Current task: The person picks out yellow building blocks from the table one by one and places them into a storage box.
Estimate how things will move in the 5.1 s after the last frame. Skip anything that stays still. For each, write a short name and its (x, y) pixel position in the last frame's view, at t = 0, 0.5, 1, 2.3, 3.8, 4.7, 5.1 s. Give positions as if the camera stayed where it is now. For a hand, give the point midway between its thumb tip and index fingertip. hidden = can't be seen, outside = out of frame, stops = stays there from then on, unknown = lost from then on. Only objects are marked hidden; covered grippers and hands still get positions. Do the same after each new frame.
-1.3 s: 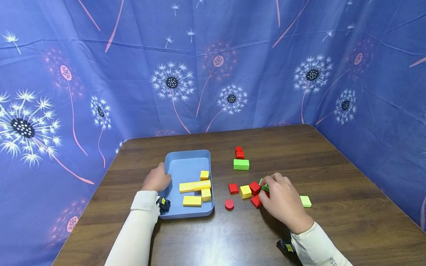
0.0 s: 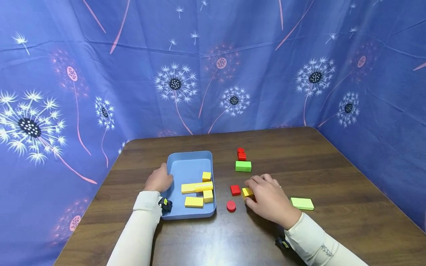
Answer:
yellow cube block: (247, 192) (247, 194) (241, 189) (205, 183) (195, 193) (196, 191) (194, 196)
right hand: (251, 194) (252, 196) (245, 191) (209, 187) (199, 196) (199, 192) (207, 188)

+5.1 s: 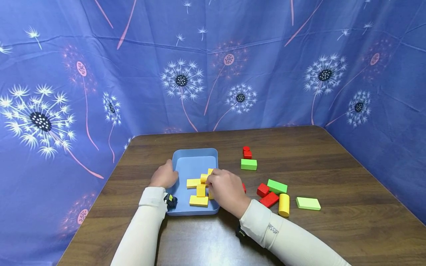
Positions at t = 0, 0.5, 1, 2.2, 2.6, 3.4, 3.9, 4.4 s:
yellow cylinder block: (284, 205) (284, 205) hidden (283, 206) (269, 186) (219, 184) (210, 186) (212, 186)
right hand: (212, 186) (234, 185) (266, 190) (285, 204) (270, 189) (219, 186) (211, 189) (213, 189)

